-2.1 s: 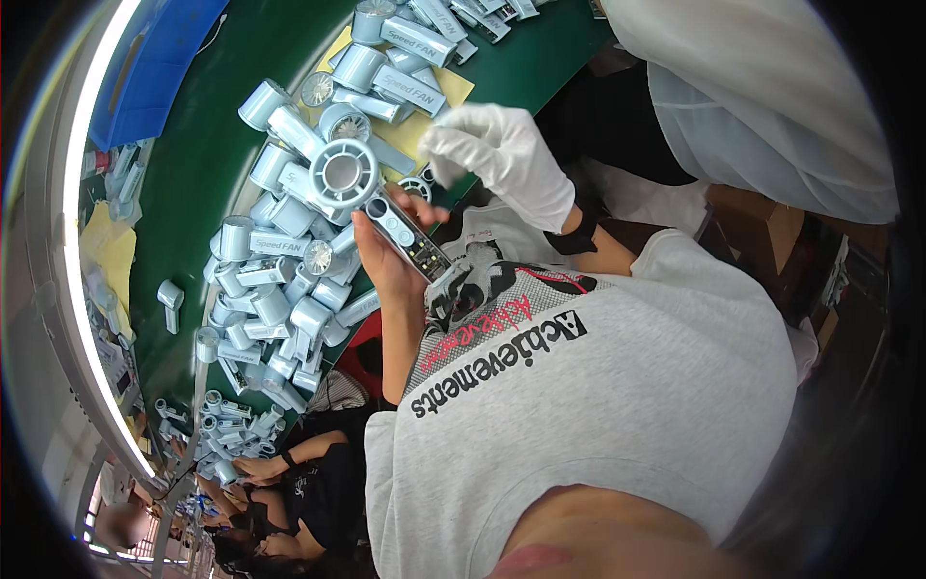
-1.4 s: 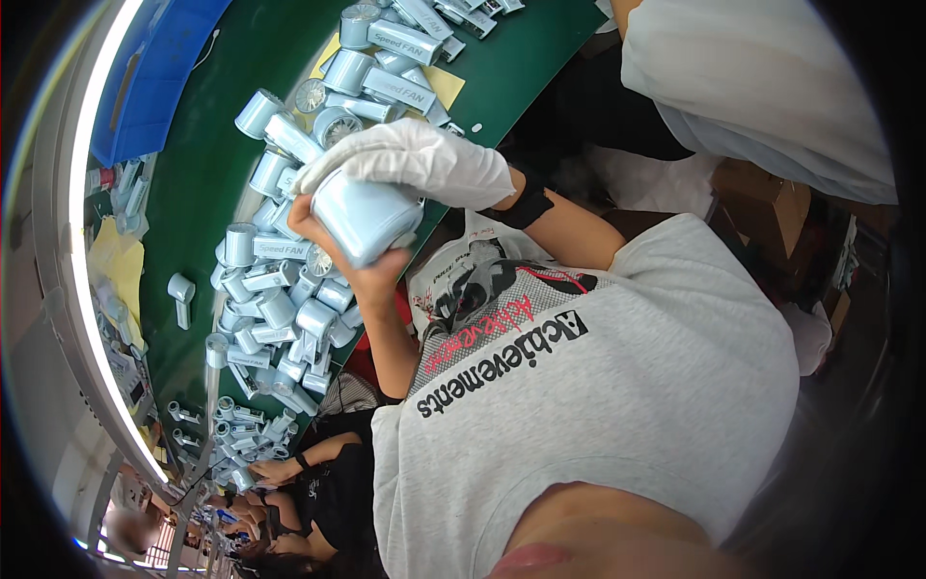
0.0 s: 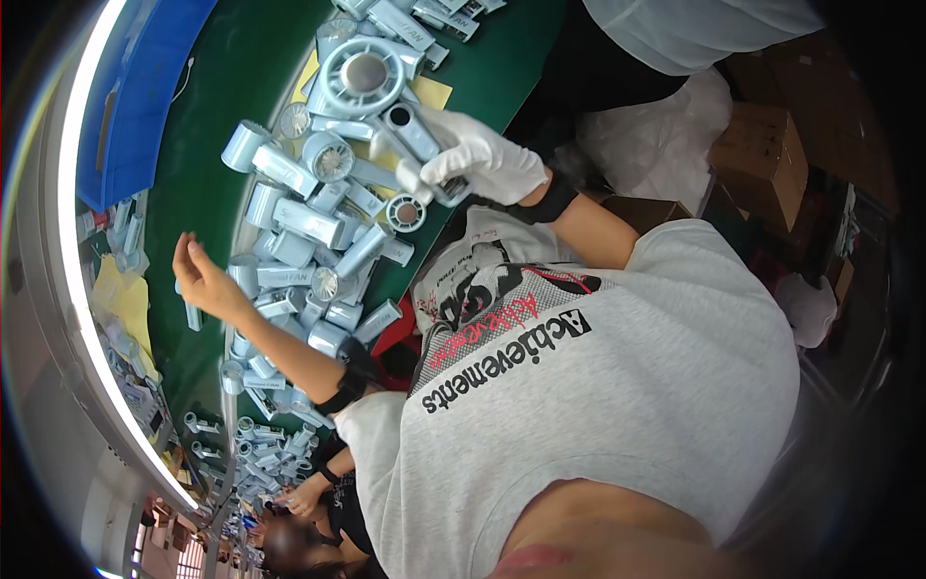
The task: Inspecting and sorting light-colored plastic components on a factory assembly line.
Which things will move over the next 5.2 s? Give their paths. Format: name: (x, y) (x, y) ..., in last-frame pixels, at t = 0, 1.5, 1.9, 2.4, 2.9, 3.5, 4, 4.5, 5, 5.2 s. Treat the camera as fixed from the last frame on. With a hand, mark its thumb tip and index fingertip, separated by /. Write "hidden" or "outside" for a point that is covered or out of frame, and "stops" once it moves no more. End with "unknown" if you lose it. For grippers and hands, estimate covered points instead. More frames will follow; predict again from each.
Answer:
light blue handheld fan: (191, 310) (381, 220) (365, 275) (320, 235) (335, 226) outside hidden hidden hidden hidden
light blue handheld fan: hidden (190, 398) (190, 398) (190, 398) (190, 398) (182, 348) (172, 352) (341, 279) (352, 220) (343, 256)
left hand: (192, 250)/(184, 238) (438, 241)/(373, 211) (331, 316)/(339, 234) (262, 270)/(281, 203) (295, 211)/(309, 156) (193, 344)/(166, 350) (187, 343)/(167, 347) (316, 290)/(352, 271) (405, 219)/(312, 216) (343, 257)/(304, 220)
right hand: (428, 169)/(378, 123) (393, 224)/(338, 183) (341, 245)/(316, 247) (392, 287)/(344, 256) (353, 210)/(338, 237) (527, 17)/(537, 9) outside (300, 256)/(271, 242) (332, 205)/(309, 182) (324, 201)/(294, 209)

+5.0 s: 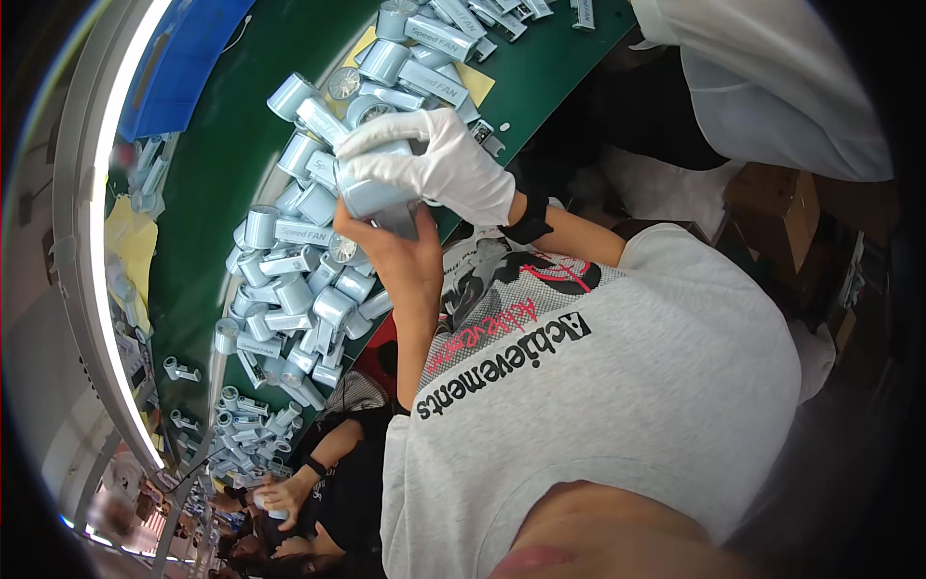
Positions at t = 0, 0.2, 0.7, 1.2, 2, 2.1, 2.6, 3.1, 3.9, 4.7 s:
light blue handheld fan: (379, 185) (363, 217) (325, 210) (360, 185) (399, 161) (384, 161) (489, 116) (518, 157) (505, 101) (571, 120)
left hand: (429, 205)/(342, 183) (362, 226)/(333, 185) (270, 204)/(315, 147) (363, 172)/(298, 162) (464, 187)/(342, 150) (448, 176)/(331, 153) (335, 67)/(324, 60) (306, 110)/(298, 118) (283, 121)/(279, 117) (286, 99)/(307, 93)
right hand: (363, 174)/(346, 149) (356, 167)/(326, 171) (412, 274)/(379, 266) (427, 252)/(385, 207) (468, 252)/(371, 195) (466, 243)/(365, 168) (480, 181)/(465, 181) (512, 244)/(506, 219) (505, 207)/(497, 178) (565, 165)/(567, 149)

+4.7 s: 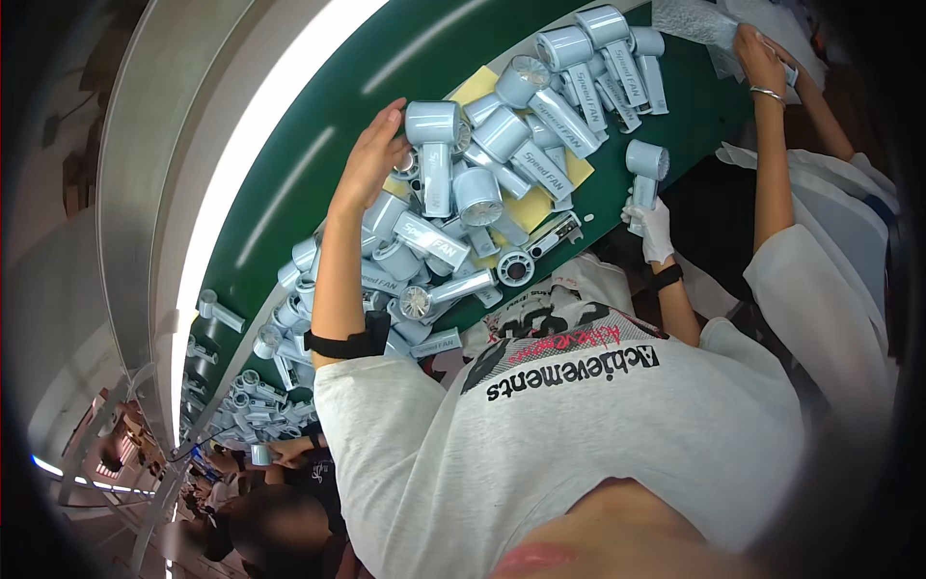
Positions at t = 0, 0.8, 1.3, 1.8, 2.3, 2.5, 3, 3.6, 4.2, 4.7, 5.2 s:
light blue handheld fan: (645, 177) (633, 193) (647, 227) (655, 145) (666, 128) (660, 103) hidden hidden hidden hidden hidden
light blue handheld fan: (217, 310) (217, 310) (217, 310) (217, 310) (244, 285) (233, 256) (592, 258) (596, 266) (483, 328) (463, 348) (477, 339)
left hand: (394, 112)/(408, 106) (370, 206)/(380, 197) (559, 220)/(561, 215) (357, 189)/(331, 180) (244, 287)/(211, 280) (226, 262)/(218, 255) (507, 269)/(549, 266) (553, 283)/(499, 237) (402, 299)/(433, 259) (429, 271)/(455, 242) (338, 281)/(347, 263)
right hand: (627, 207)/(629, 191) (580, 253)/(577, 218) (585, 282)/(583, 254) (633, 176)/(646, 164) (643, 178)/(657, 160) (592, 238)/(588, 220) (541, 230)/(519, 215) (571, 235)/(533, 223) (485, 354)/(491, 301) (465, 340)/(442, 307) (466, 343)/(472, 276)

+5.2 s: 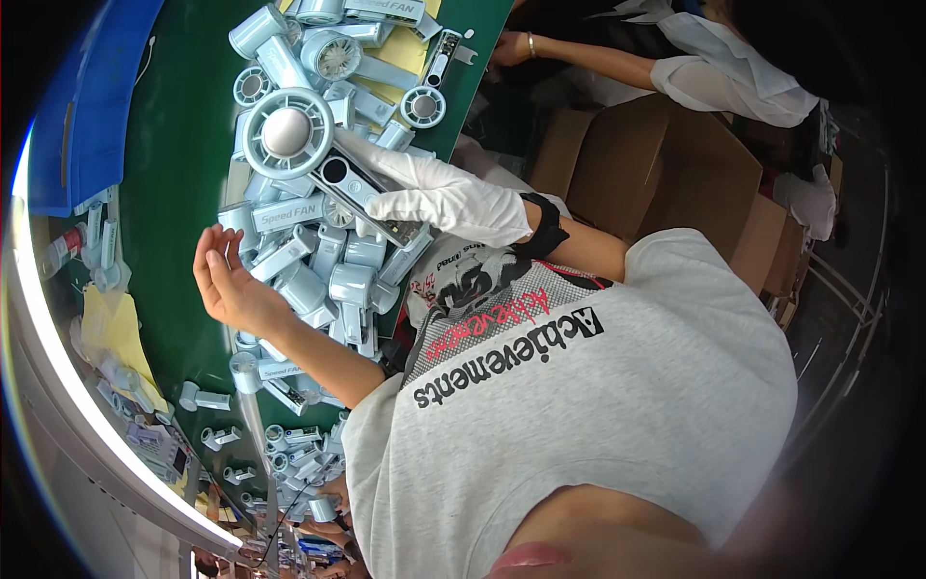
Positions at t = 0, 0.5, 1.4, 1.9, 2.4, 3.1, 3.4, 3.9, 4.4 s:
light blue handheld fan: (321, 159) (334, 145) (451, 2) hidden hidden outside outside outside outside
left hand: (215, 253)/(214, 228) (411, 234)/(266, 179) (251, 128)/(260, 109) (605, 487)/(642, 443) (730, 411)/(747, 383) (262, 122)/(276, 123) (289, 125)/(288, 116) (272, 118)/(273, 110) (261, 119)/(262, 110)
right hand: (366, 210)/(337, 139) (412, 183)/(347, 143) (494, 86)/(437, 46) (652, 2)/outside unknown

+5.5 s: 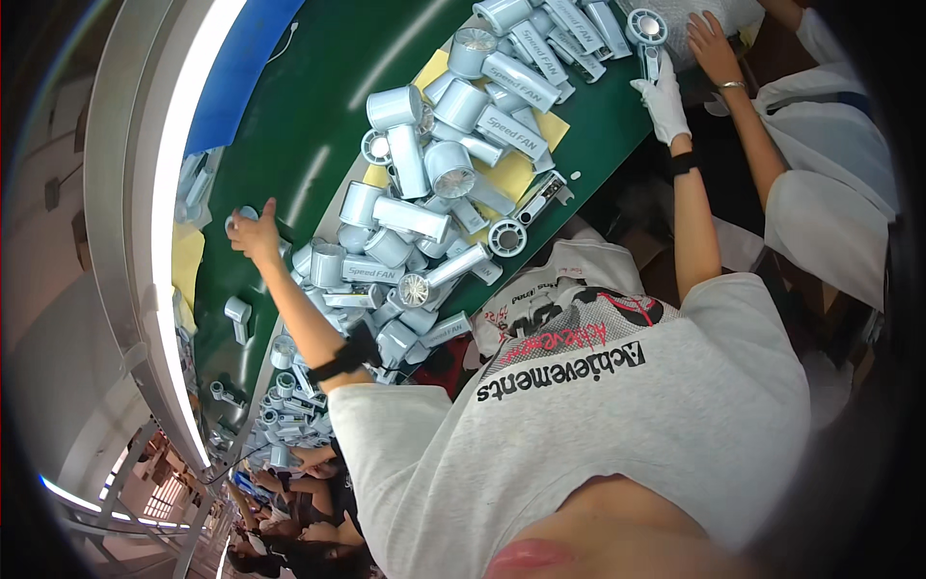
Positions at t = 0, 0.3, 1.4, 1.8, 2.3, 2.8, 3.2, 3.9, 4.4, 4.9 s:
light blue handheld fan: (648, 41) (627, 29) hidden hidden hidden hidden hidden hidden hidden hidden
light blue handheld fan: (245, 223) (238, 226) (474, 239) (470, 263) (445, 228) (443, 268) (433, 264) (443, 264) (598, 163) (621, 20)
light blue handheld fan: (237, 316) (237, 316) (237, 316) (237, 316) (237, 316) (237, 316) (237, 316) (243, 252) (249, 214) (389, 222)
left hand: (272, 206)/(236, 216) (250, 218)/(214, 226) (507, 242)/(433, 230) (419, 244)/(458, 216) (460, 270)/(401, 222) (373, 274)/(399, 205) (402, 274)/(376, 226) (310, 205)/(289, 182) (252, 209)/(230, 199) (347, 233)/(397, 202)
right hand: (628, 77)/(642, 50) (622, 63)/(640, 40) (467, 215)/(443, 204) (477, 265)/(445, 252) (490, 278)/(461, 227) (462, 367)/(440, 327) (440, 347)/(443, 284) (455, 316)/(455, 247) (560, 196)/(589, 136) (617, 23)/(620, 10)

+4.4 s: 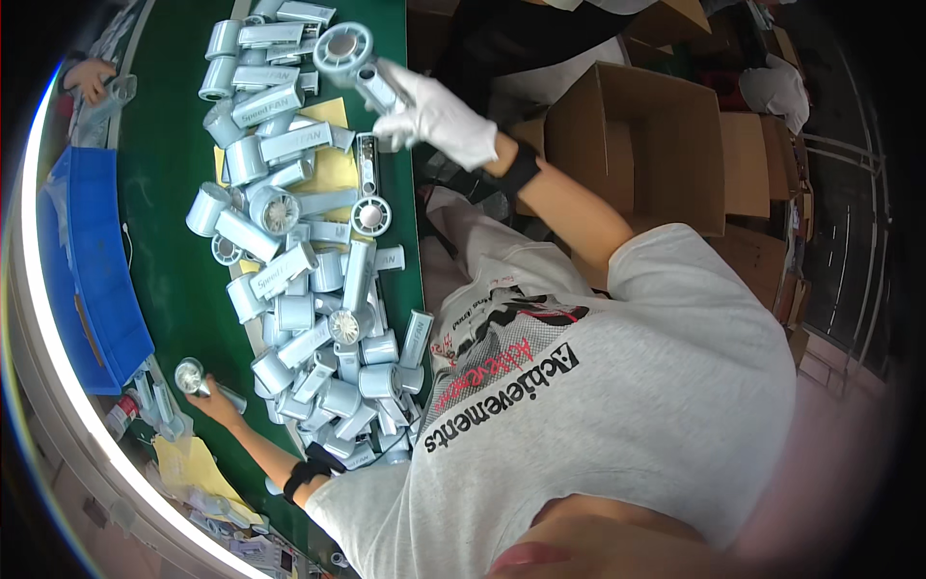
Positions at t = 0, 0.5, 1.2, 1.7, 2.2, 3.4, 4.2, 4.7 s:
light blue handheld fan: (359, 68) outside hidden hidden hidden hidden hidden hidden
light blue handheld fan: (200, 382) (264, 292) (337, 171) (356, 220) (316, 210) hidden hidden hidden
light blue handheld fan: (276, 483) (276, 483) (276, 483) (276, 483) (276, 483) (198, 444) (333, 175) (366, 223)
left hand: (207, 379)/(186, 385) (236, 321)/(252, 261) (382, 170)/(318, 195) (301, 265)/(310, 217) (267, 244)/(266, 204) (209, 426)/(189, 451) (389, 163)/(322, 193) (319, 283)/(323, 179)
right hand: (373, 130)/(361, 69) outside (324, 175)/(297, 175) (355, 209)/(308, 215) (400, 212)/(335, 184) outside (323, 178)/(286, 185) (317, 187)/(303, 217)

